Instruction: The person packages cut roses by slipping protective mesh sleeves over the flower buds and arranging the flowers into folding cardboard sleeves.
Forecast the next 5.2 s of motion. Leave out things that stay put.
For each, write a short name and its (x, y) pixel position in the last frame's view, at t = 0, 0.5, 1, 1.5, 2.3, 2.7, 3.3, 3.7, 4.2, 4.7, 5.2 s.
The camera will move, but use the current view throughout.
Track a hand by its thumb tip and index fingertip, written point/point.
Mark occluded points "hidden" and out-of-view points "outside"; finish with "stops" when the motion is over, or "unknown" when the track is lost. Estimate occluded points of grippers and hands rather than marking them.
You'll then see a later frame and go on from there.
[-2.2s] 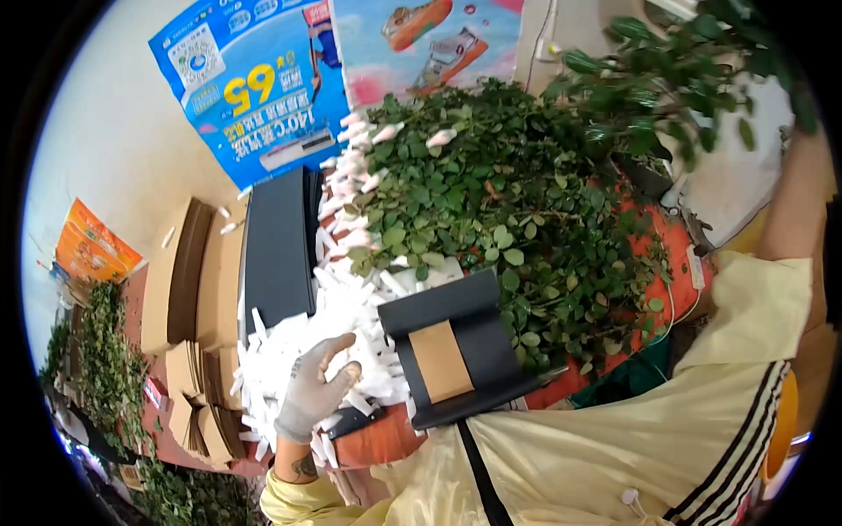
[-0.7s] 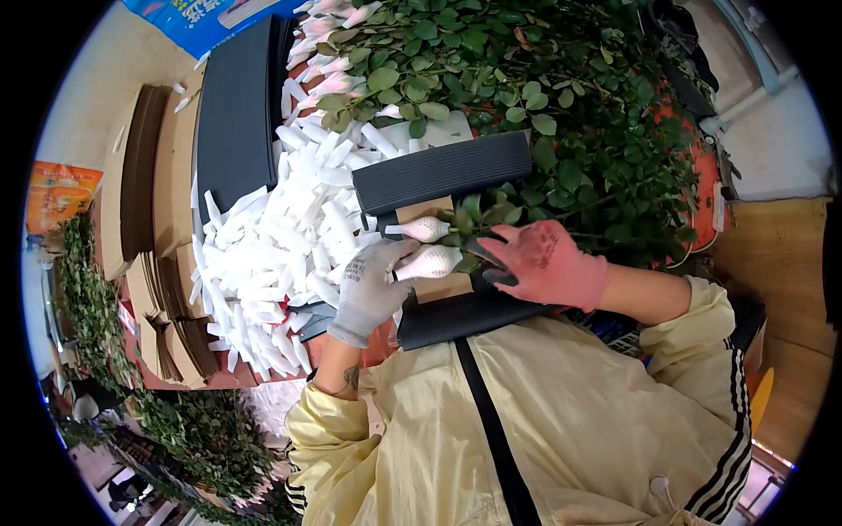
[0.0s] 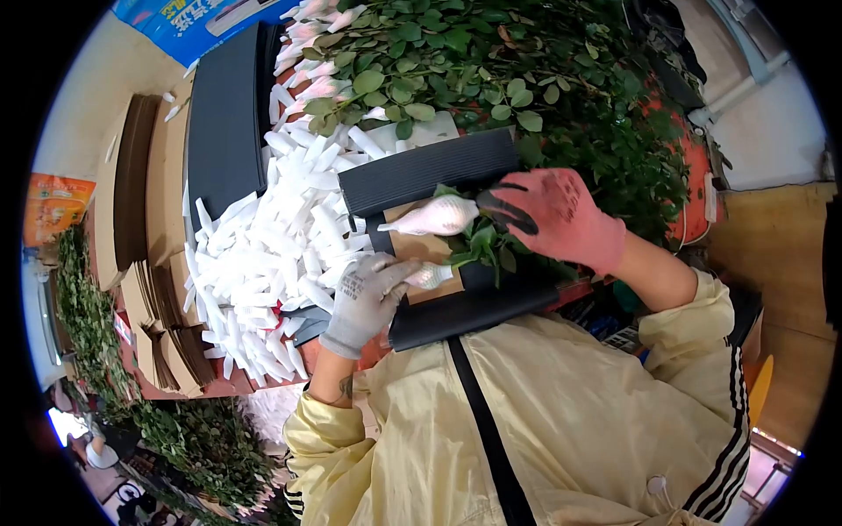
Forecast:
pink rose with leafy stem: (476, 210) (461, 292) (449, 287) (442, 291) (450, 291) (467, 285) (461, 288) (468, 284) (469, 285) (464, 286) (470, 282)
pink rose with leafy stem: (453, 271) (438, 268) (434, 255) (427, 258) (436, 263) (452, 259) (444, 269) (464, 270) (465, 268) (458, 270) (466, 266)
pink rose with leafy stem: (445, 237) (446, 243) (444, 228) (438, 232) (445, 232) (451, 230) (448, 241) (453, 241) (690, 146) (445, 225) (458, 243)
white mesh bud sleeve: (434, 217) (432, 303) (422, 294) (417, 299) (423, 298) hidden hidden hidden hidden hidden hidden
white mesh bud sleeve: (426, 276) (417, 268) (412, 258) (405, 261) (415, 264) stops
white mesh bud sleeve: (411, 233) (411, 240) (412, 224) (406, 227) (414, 227) (414, 227) (415, 237) (419, 235) (655, 102) (410, 239) hidden
left hand: (404, 286)/(414, 264) (405, 276)/(404, 256) (393, 235)/(386, 243) (385, 240)/(381, 242) (385, 253)/(378, 255) (454, 330)/(446, 302) (459, 335)/(445, 292) (465, 333)/(448, 278) (464, 333)/(445, 281) (464, 333)/(444, 289) (471, 314)/(437, 259)
right hand: (510, 226)/(496, 191) (485, 290)/(472, 278) (462, 279)/(448, 270) (453, 284)/(441, 277) (464, 289)/(462, 277) (521, 216)/(488, 190) (489, 256)/(461, 232) (504, 249)/(477, 222) (701, 184)/(708, 147) (504, 196)/(481, 186) (550, 228)/(526, 195)

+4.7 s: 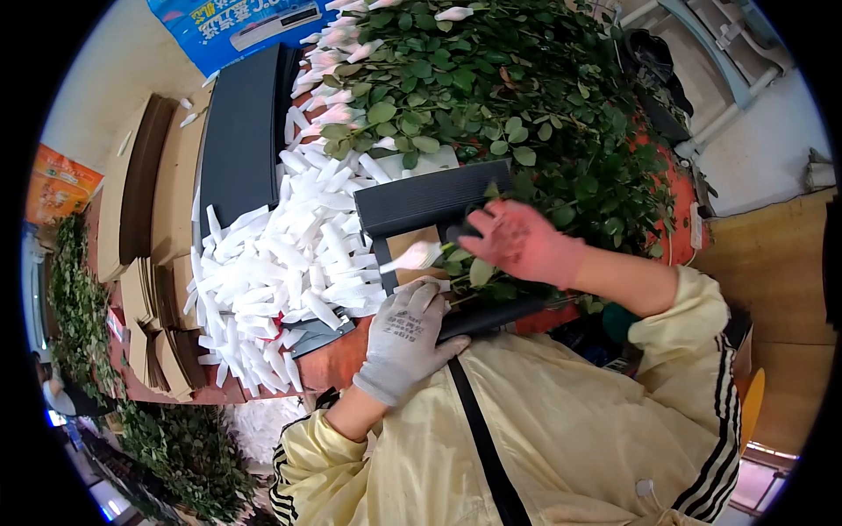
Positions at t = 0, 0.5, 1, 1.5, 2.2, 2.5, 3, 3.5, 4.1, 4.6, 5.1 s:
pink rose with leafy stem: (463, 300) (463, 299) (462, 298) (462, 297) (447, 308) (447, 310) (432, 312) (434, 310) (437, 313) (445, 308) (446, 310)
pink rose with leafy stem: (458, 285) (464, 283) (461, 282) (461, 281) (439, 285) (437, 287) (437, 286) (436, 284) (439, 284) (442, 281) (439, 288)
pink rose with leafy stem: (446, 247) (457, 262) (457, 257) (455, 256) (448, 256) stops
left hand: (461, 342)/(445, 302) (469, 326)/(438, 276) (468, 322)/(441, 274) (466, 323)/(440, 278) (401, 312)/(389, 297) (408, 322)/(400, 314) (305, 306)/(303, 295) (402, 288)/(396, 292) (402, 291)/(392, 298) (444, 346)/(433, 315) (446, 346)/(430, 320)
right hand: (500, 221)/(480, 212) (541, 249)/(520, 219) (575, 235)/(559, 204) (591, 223)/(576, 197) (467, 315)/(446, 288) (456, 301)/(454, 293) (461, 300)/(460, 293) (452, 310)/(449, 292) (455, 318)/(442, 297) (463, 309)/(448, 284) (463, 297)/(439, 274)

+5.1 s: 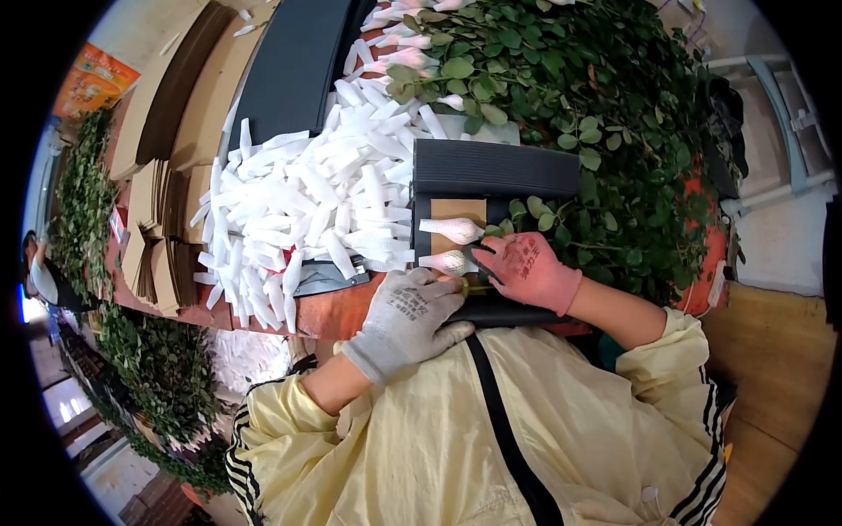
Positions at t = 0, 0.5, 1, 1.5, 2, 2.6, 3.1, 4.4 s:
pink rose with leafy stem: (485, 233) (485, 233) (485, 233) (482, 220) (484, 227) (472, 242) (465, 244) (482, 243)
left hand: (468, 329)/(458, 298) (418, 270)/(421, 260) (394, 277)/(405, 255) (452, 297)/(455, 278) (453, 299)/(455, 282) (425, 246)/(420, 233) (377, 241)/(389, 221) (396, 224)/(396, 217)
right hand: (494, 282)/(477, 251) (492, 270)/(476, 250) (490, 263)/(478, 256) (494, 249)/(488, 212) (495, 251)/(490, 218) (488, 251)/(473, 231) (486, 252)/(475, 233) (501, 251)/(480, 234)

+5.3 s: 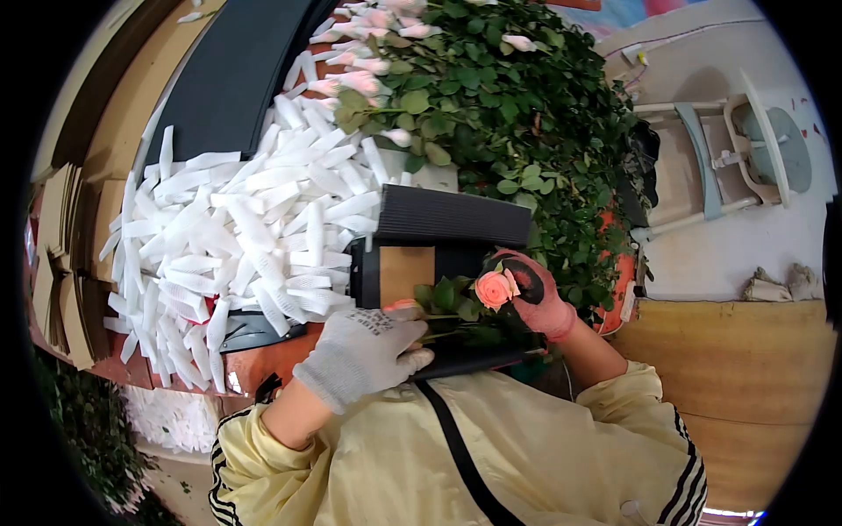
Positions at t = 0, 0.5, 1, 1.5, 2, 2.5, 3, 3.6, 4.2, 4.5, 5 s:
pink rose with leafy stem: (441, 335) (431, 337) (421, 335) (422, 337) (429, 342) (437, 335) (449, 342) (424, 342) (429, 343) (428, 340) (431, 336)
pink rose with leafy stem: (438, 317) (432, 317) (424, 315) (420, 319) (432, 324) (435, 318) (450, 323) (428, 324) (434, 324) stops
pink rose with leafy stem: (505, 288) (727, 284) (708, 478) (556, 436) hidden hidden hidden hidden hidden hidden hidden
rose stem with green leaves: hidden hidden hidden hidden hidden (401, 114) (476, 81) (774, 293) (565, 426) hidden hidden
left hand: (426, 358)/(417, 329) (437, 352)/(420, 338) (430, 345)/(421, 321) (432, 347)/(424, 322) (431, 391)/(436, 326) (430, 372)/(427, 319) (461, 373)/(449, 312) (436, 387)/(431, 319) (439, 387)/(436, 335) (439, 385)/(421, 338) (445, 380)/(424, 318)
right hand: (507, 298)/(492, 268) (738, 294)/(744, 273) unknown

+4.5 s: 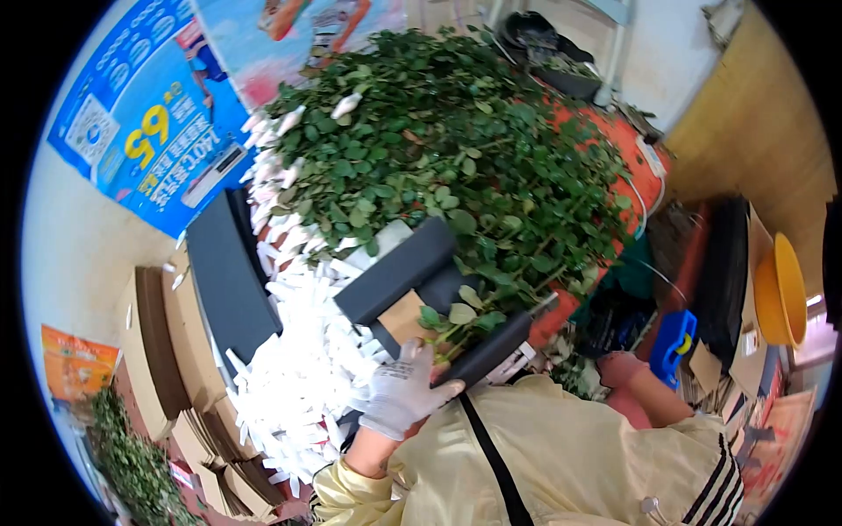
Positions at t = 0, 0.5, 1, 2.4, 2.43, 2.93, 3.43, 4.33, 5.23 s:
pink rose with leafy stem: hidden hidden (323, 220) (353, 150) (354, 155) outside outside (431, 319) (427, 326)
pink rose with leafy stem: hidden hidden (311, 214) (321, 150) (325, 157) outside outside (412, 312) (406, 315)
white mesh bud sleeve: hidden hidden hidden (325, 166) (329, 173) (433, 51) outside (412, 333) (409, 337)
white mesh bud sleeve: hidden hidden hidden (293, 159) (296, 167) (378, 41) outside (388, 328) (384, 324)
left hand: (458, 385)/(428, 361) (454, 380)/(423, 347) (401, 365)/(383, 326) (332, 192)/(315, 180) (329, 192)/(316, 180) (310, 243)/(297, 233) (319, 215)/(309, 205) (462, 365)/(428, 346) (401, 351)/(393, 343)
right hand: (603, 379)/(603, 369) (365, 204)/(354, 193) (337, 205)/(328, 198) (376, 147)/(361, 132) (379, 146)/(363, 131) outside outside (462, 318)/(434, 301) (445, 323)/(425, 317)

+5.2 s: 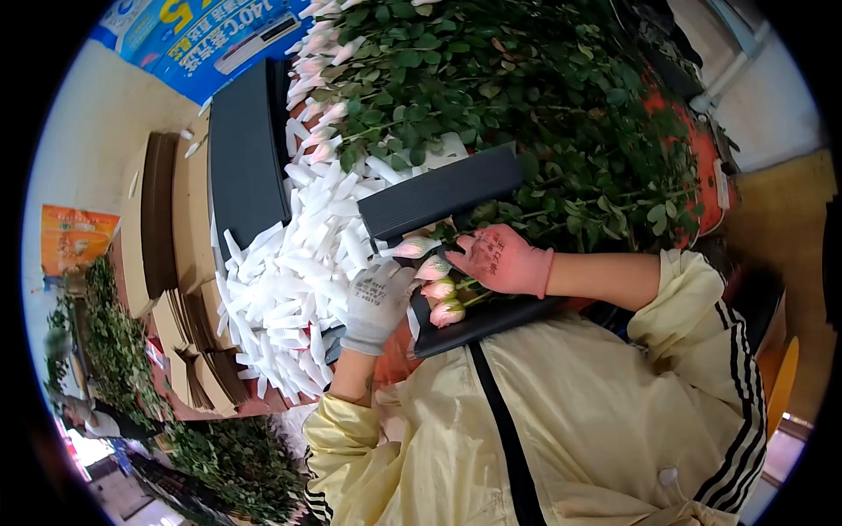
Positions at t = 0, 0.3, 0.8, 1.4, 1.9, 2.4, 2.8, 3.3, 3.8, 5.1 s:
pink rose with leafy stem: hidden hidden hidden hidden hidden hidden hidden (372, 127) (362, 107) (511, 124)
white mesh bud sleeve: (408, 249) (408, 249) (406, 248) (418, 251) (422, 249) (386, 259) hidden hidden hidden hidden
left hand: (416, 283)/(409, 271) (390, 289)/(388, 278) (446, 293)/(441, 266) (445, 295)/(440, 275) (407, 264)/(406, 249) (358, 278)/(356, 270) (426, 278)/(420, 257) (438, 264)/(433, 247) (363, 231)/(323, 193) (303, 260)/(237, 218)
right hand: (475, 268)/(455, 254) (471, 265)/(454, 252) (477, 267)/(454, 246) (473, 241)/(445, 232) (469, 242)/(443, 233) (467, 242)/(444, 231) (467, 246)/(442, 234) (396, 134)/(389, 122) (411, 113)/(381, 90) (524, 122)/(506, 70)

